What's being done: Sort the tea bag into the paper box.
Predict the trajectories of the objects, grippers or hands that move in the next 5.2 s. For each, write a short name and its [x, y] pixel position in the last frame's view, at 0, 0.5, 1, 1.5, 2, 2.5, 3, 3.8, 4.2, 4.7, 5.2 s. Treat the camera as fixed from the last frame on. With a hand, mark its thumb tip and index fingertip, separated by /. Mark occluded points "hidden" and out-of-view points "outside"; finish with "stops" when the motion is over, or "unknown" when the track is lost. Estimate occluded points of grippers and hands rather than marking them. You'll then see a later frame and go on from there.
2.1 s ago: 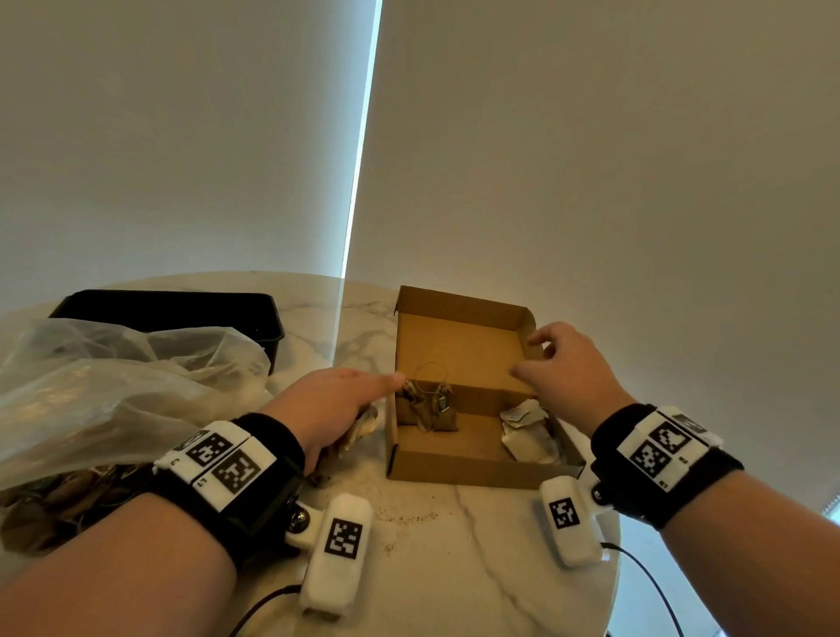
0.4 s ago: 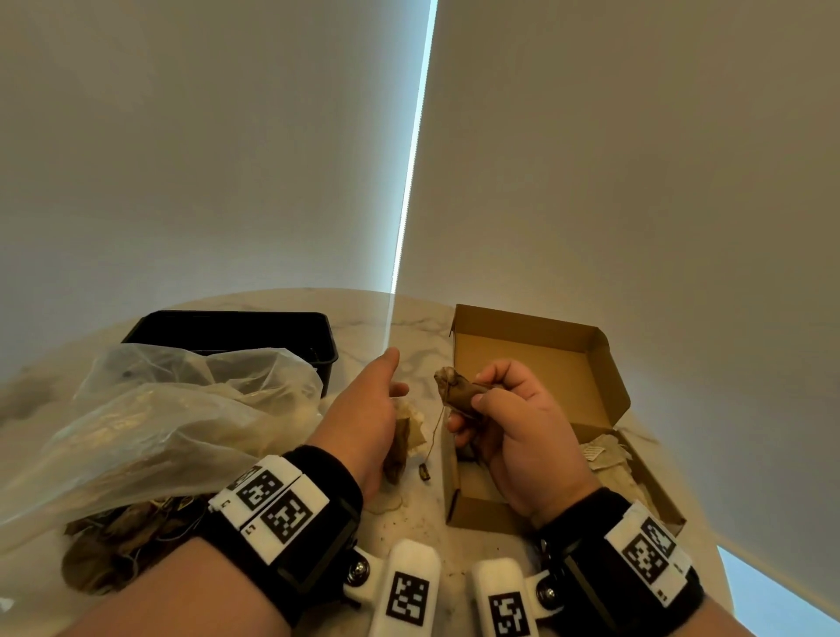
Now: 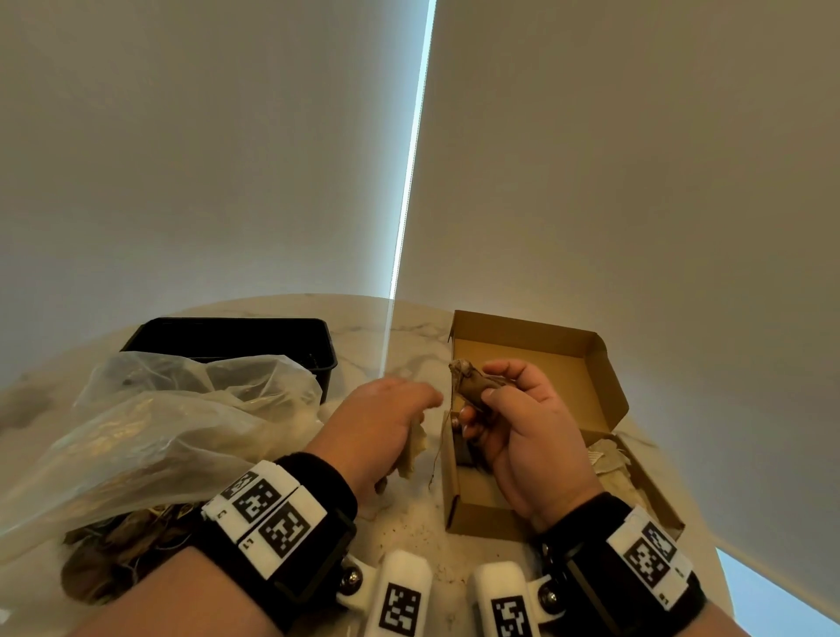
small handful of mixed tea bags: [412, 447] [414, 443] [408, 445] [406, 464] [423, 466] [420, 454] [430, 495] [426, 488] [410, 441] [417, 439] [402, 458]
brown tea bag with string: [474, 384] [467, 412] [466, 422] [492, 405] [486, 411] [492, 396] [528, 430] [512, 441] [520, 453] stops
cream tea bag: hidden hidden hidden hidden hidden hidden hidden hidden [427, 430] [436, 428] [453, 396]
left hand: [441, 380]/[435, 402] [433, 374]/[441, 385] [431, 379]/[437, 393] [431, 410]/[441, 414] [458, 417]/[466, 420] [450, 387]/[440, 393] [464, 450]/[455, 412] [465, 428]/[460, 412] [392, 346]/[433, 383] [414, 347]/[447, 374] [426, 357]/[437, 388]
right hand: [487, 396]/[481, 369] [477, 419]/[452, 386] [472, 422]/[443, 407] [498, 386]/[478, 356] [482, 389]/[476, 363] [495, 383]/[493, 359] [531, 418]/[529, 403] [519, 431]/[522, 416] [484, 400]/[484, 394] [446, 410]/[438, 421] [481, 385]/[466, 395]

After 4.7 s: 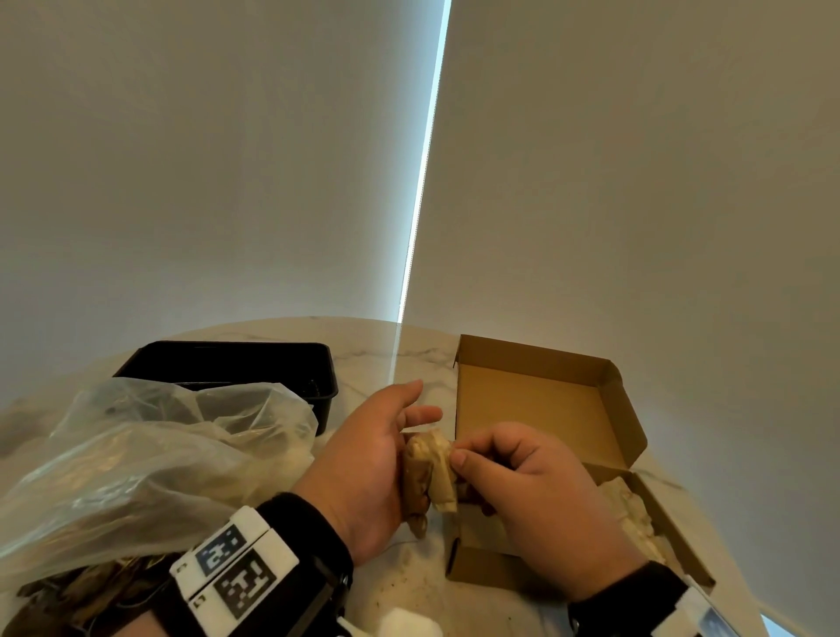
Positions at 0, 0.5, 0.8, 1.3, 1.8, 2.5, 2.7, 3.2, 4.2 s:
small handful of mixed tea bags: [420, 481] [403, 501] [419, 507] [414, 508] hidden hidden hidden hidden hidden
cream tea bag: [440, 473] [459, 435] [464, 440] [465, 467] [629, 453] [612, 516] stops
left hand: [418, 378]/[453, 408] [431, 389]/[442, 422] [451, 409]/[464, 430] [458, 421]/[463, 439] [472, 480]/[442, 442] [468, 494]/[457, 460] [468, 496]/[451, 457] [452, 480]/[441, 492] [398, 376]/[424, 407]
right hand: [452, 449]/[443, 460] [491, 421]/[474, 431] [487, 432]/[478, 427] [475, 450]/[449, 444] [643, 426]/[618, 416] [619, 481]/[622, 489] [606, 448]/[595, 447] [466, 375]/[462, 386] [434, 442]/[430, 441]

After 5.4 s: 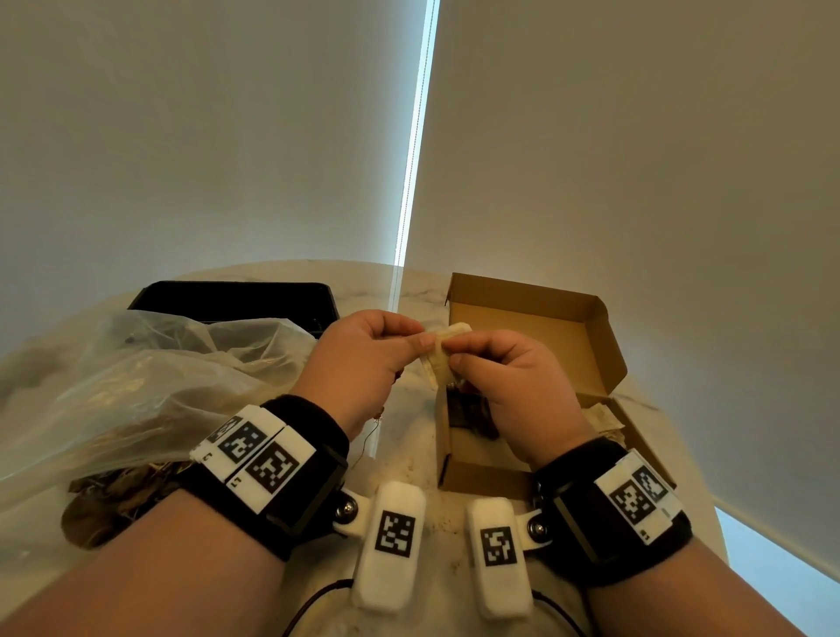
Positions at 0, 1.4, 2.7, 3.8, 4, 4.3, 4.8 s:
cream tea bag: [444, 349] [612, 459] hidden hidden hidden [645, 466] [645, 466]
brown tea bag with string: hidden hidden hidden [453, 435] [454, 430] [451, 439] [435, 460]
left hand: [428, 329]/[425, 322] [469, 429]/[466, 385] [357, 276]/[401, 322] [400, 440]/[398, 440] [367, 412]/[370, 423] [333, 412]/[332, 425] [322, 416]/[313, 412]
right hand: [457, 352]/[444, 344] [625, 457]/[624, 434] [403, 373]/[391, 358] [422, 375]/[408, 403] [427, 373]/[412, 396] [418, 387]/[403, 407] [396, 417]/[378, 424]

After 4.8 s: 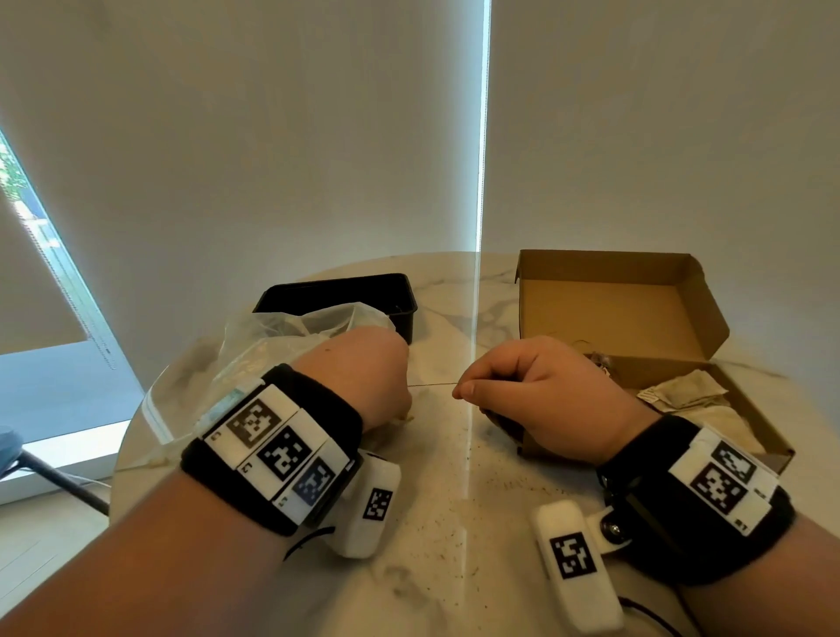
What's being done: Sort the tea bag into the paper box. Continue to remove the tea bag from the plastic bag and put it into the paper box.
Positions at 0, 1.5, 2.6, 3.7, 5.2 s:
brown tea bag with string: [505, 423] [545, 335] [517, 345] [538, 380] [541, 382]
clear plastic bag: [269, 352] [269, 352] [269, 352] [269, 352] [318, 355]
left hand: [404, 387]/[396, 383] [482, 349]/[486, 347] [491, 329]/[477, 314] [536, 403]/[537, 373] [360, 418]/[350, 392]
right hand: [462, 381]/[448, 389] [552, 314]/[518, 286] [514, 343]/[511, 315] [540, 362]/[545, 325] [381, 413]/[365, 330]

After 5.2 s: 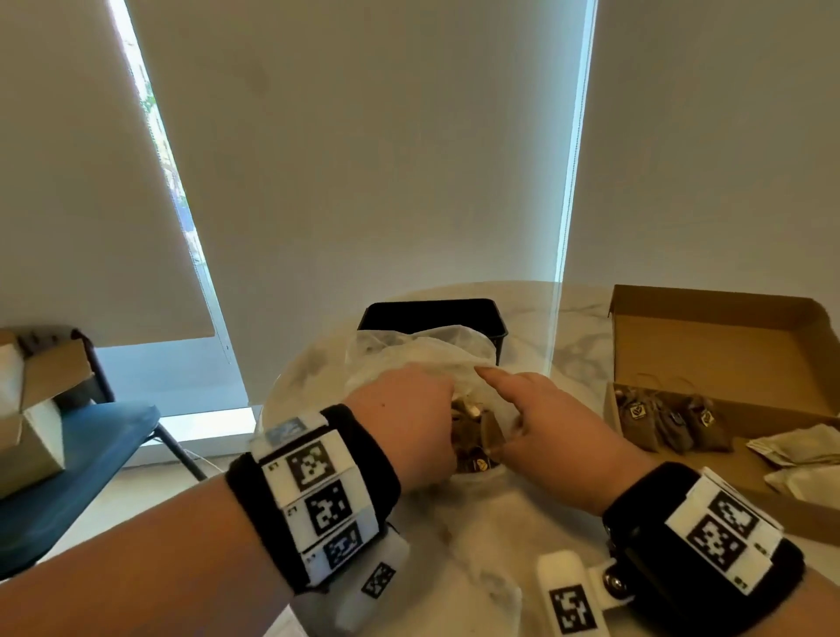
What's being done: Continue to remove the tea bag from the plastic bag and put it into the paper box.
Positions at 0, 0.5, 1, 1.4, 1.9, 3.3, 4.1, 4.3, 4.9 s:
clear plastic bag: [433, 370] [442, 365] [446, 361] [445, 357] [442, 437] [413, 355] stops
large bunch of brown tea bags: [472, 436] [485, 435] [477, 427] [484, 420] [475, 343] [538, 268] [518, 343] [524, 342] [541, 360]
cream tea bag with white tag: hidden hidden hidden hidden [488, 395] [607, 333] [587, 356] [605, 347] [631, 327]
left hand: [460, 431]/[451, 407] [473, 450]/[453, 436] [455, 431]/[443, 414] [471, 414]/[475, 397] [474, 343]/[487, 331] [521, 253]/[567, 242] [499, 317]/[527, 306] [502, 318]/[527, 310] [525, 332]/[554, 330]
right hand: [479, 430]/[468, 352] [496, 436]/[470, 357] [504, 440]/[470, 360] [504, 438]/[473, 362] [512, 424]/[478, 365] [598, 321]/[580, 321] [578, 344]/[564, 351] [596, 335]/[581, 333] [637, 308]/[607, 307]

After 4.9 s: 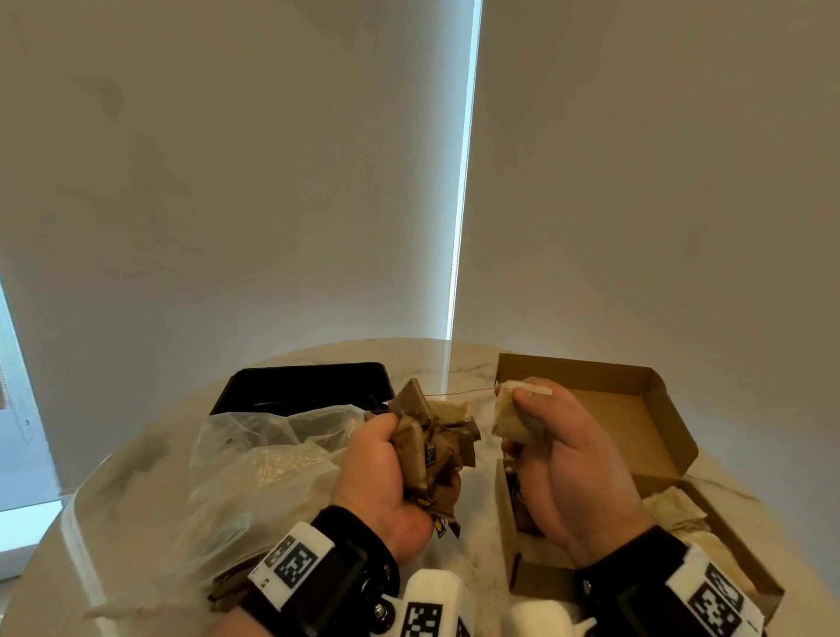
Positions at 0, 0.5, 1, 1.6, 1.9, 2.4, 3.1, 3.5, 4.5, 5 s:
large bunch of brown tea bags: [430, 447] [478, 495] [468, 492] [482, 498] [466, 474] [471, 482] [479, 493] [447, 465] [489, 555] [487, 552]
cream tea bag with white tag: [518, 411] [574, 384] [604, 373] [577, 380] [510, 406] [504, 418] [497, 428] [517, 440] [705, 553] [696, 557]
left hand: [413, 414]/[444, 411] [477, 455]/[517, 466] [474, 469]/[514, 475] [478, 472]/[536, 467] [462, 450]/[506, 417] [463, 464]/[498, 431] [464, 480]/[497, 447] [442, 436]/[460, 430] [493, 518]/[541, 535] [489, 510]/[537, 531]
right hand: [524, 393]/[495, 387] [583, 360]/[568, 354] [621, 346]/[597, 338] [585, 355]/[560, 350] [518, 393]/[495, 413] [486, 419]/[482, 419] [501, 422]/[489, 428] [529, 419]/[519, 394] [719, 543]/[699, 530] [710, 544]/[691, 523]

